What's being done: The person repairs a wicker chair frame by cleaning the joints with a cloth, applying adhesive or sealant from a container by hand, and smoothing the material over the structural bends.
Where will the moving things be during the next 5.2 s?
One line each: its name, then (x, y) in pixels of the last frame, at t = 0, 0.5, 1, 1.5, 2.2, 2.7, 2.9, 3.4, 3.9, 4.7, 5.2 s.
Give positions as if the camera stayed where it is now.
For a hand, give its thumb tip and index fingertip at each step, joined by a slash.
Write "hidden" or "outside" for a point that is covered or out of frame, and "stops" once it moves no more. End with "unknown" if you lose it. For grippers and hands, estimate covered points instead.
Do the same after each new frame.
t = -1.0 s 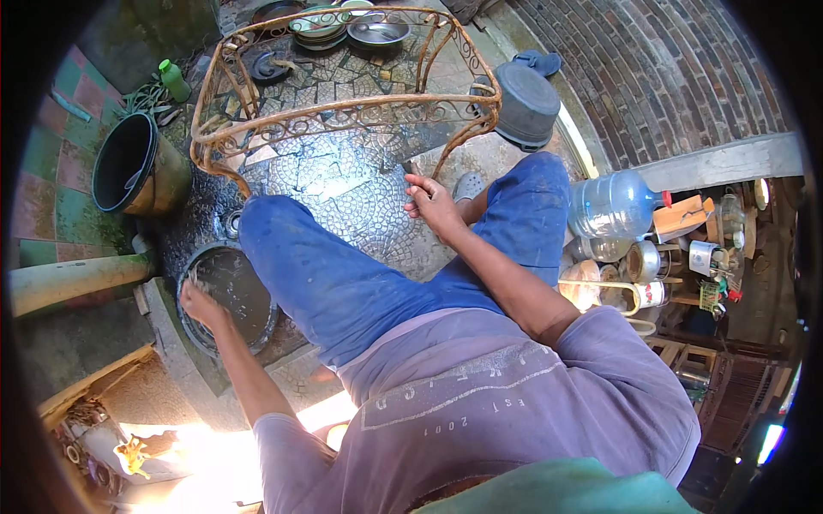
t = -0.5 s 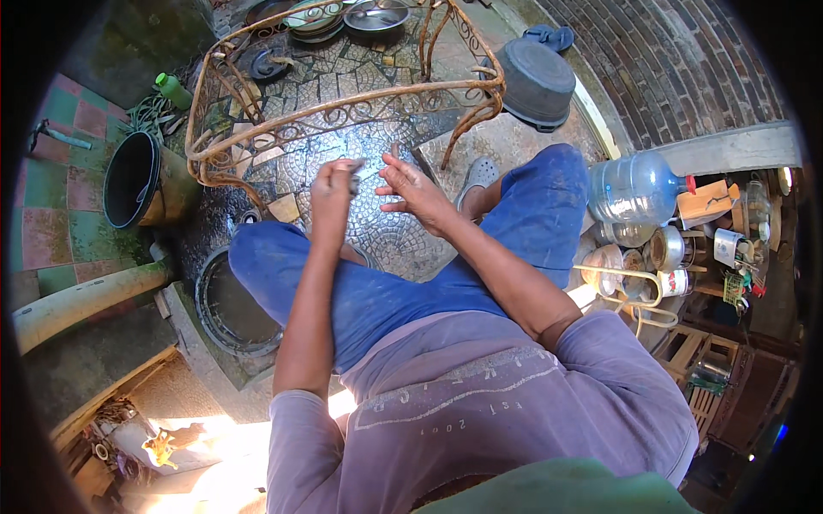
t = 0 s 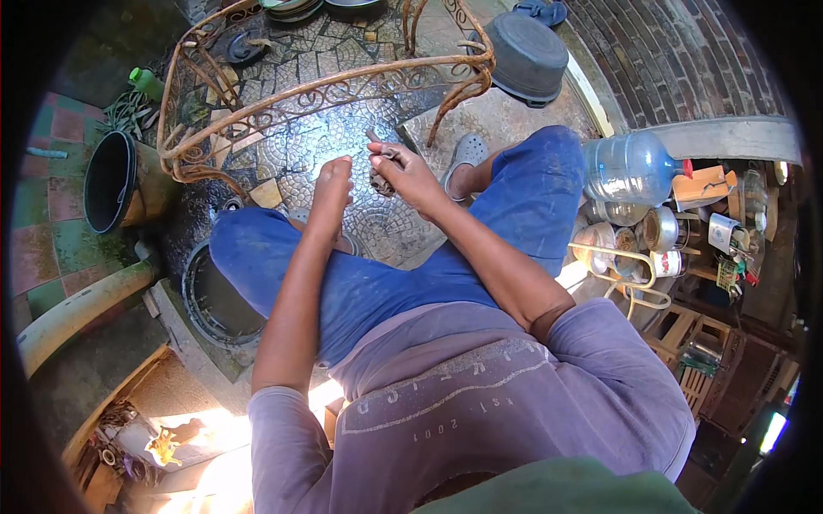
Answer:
small wet cloth: (382, 181) (401, 152) (406, 146) (509, 28) (473, 1) (483, 27) (484, 29) (457, 11) (472, 44) (478, 39) (491, 48)
small metal scraper knife: (379, 144) (372, 137) (366, 130) (279, 65) (286, 68) (287, 65) (288, 63) (290, 68) hidden hidden hidden
left hand: (342, 155)/(348, 163) (369, 135)/(388, 137) (357, 127)/(367, 128) (290, 67)/(284, 73) (295, 76)/(289, 87) (296, 73)/(291, 82) (296, 73)/(291, 81) (298, 76)/(293, 85) (301, 72)/(295, 80) (296, 70)/(291, 73) (295, 69)/(290, 73)
right hand: (371, 164)/(367, 148) (392, 160)/(385, 124) (402, 154)/(397, 123) (501, 35)/(509, 33) (465, 5)/(468, 2) (483, 30)/(480, 26) (487, 30)/(478, 29) (460, 15)/(453, 18) (469, 33)/(469, 34) (477, 39)/(475, 34) (499, 40)/(496, 38)

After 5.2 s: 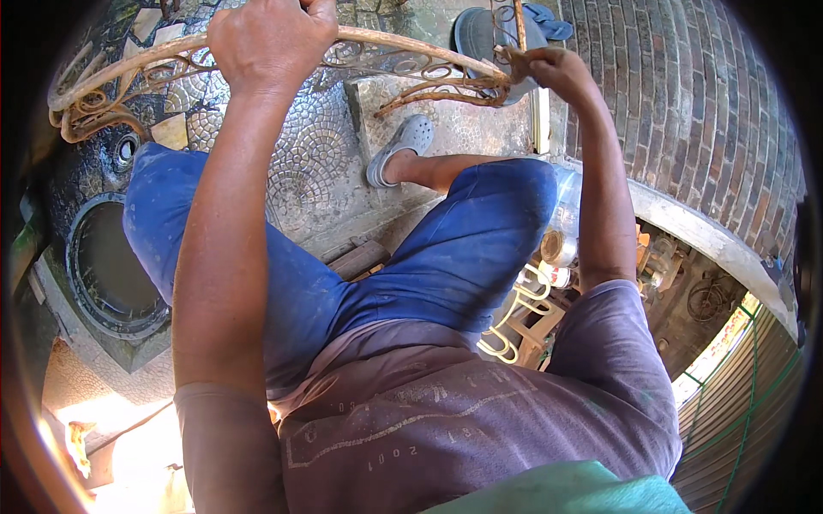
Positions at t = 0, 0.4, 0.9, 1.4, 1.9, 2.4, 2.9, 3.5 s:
small wet cloth: (517, 63) (506, 55) (517, 66) (502, 49) (501, 52) (505, 56) (510, 66) (509, 69)
left hand: outside outside outside outside outside/(280, 2) outside outside outside
right hand: (532, 63)/(526, 56) (506, 56)/(501, 47) (519, 62)/(514, 59) (514, 45)/(508, 37) (502, 50)/(495, 47) (508, 51)/(501, 45) (524, 67)/(516, 61) (510, 80)/(507, 65)

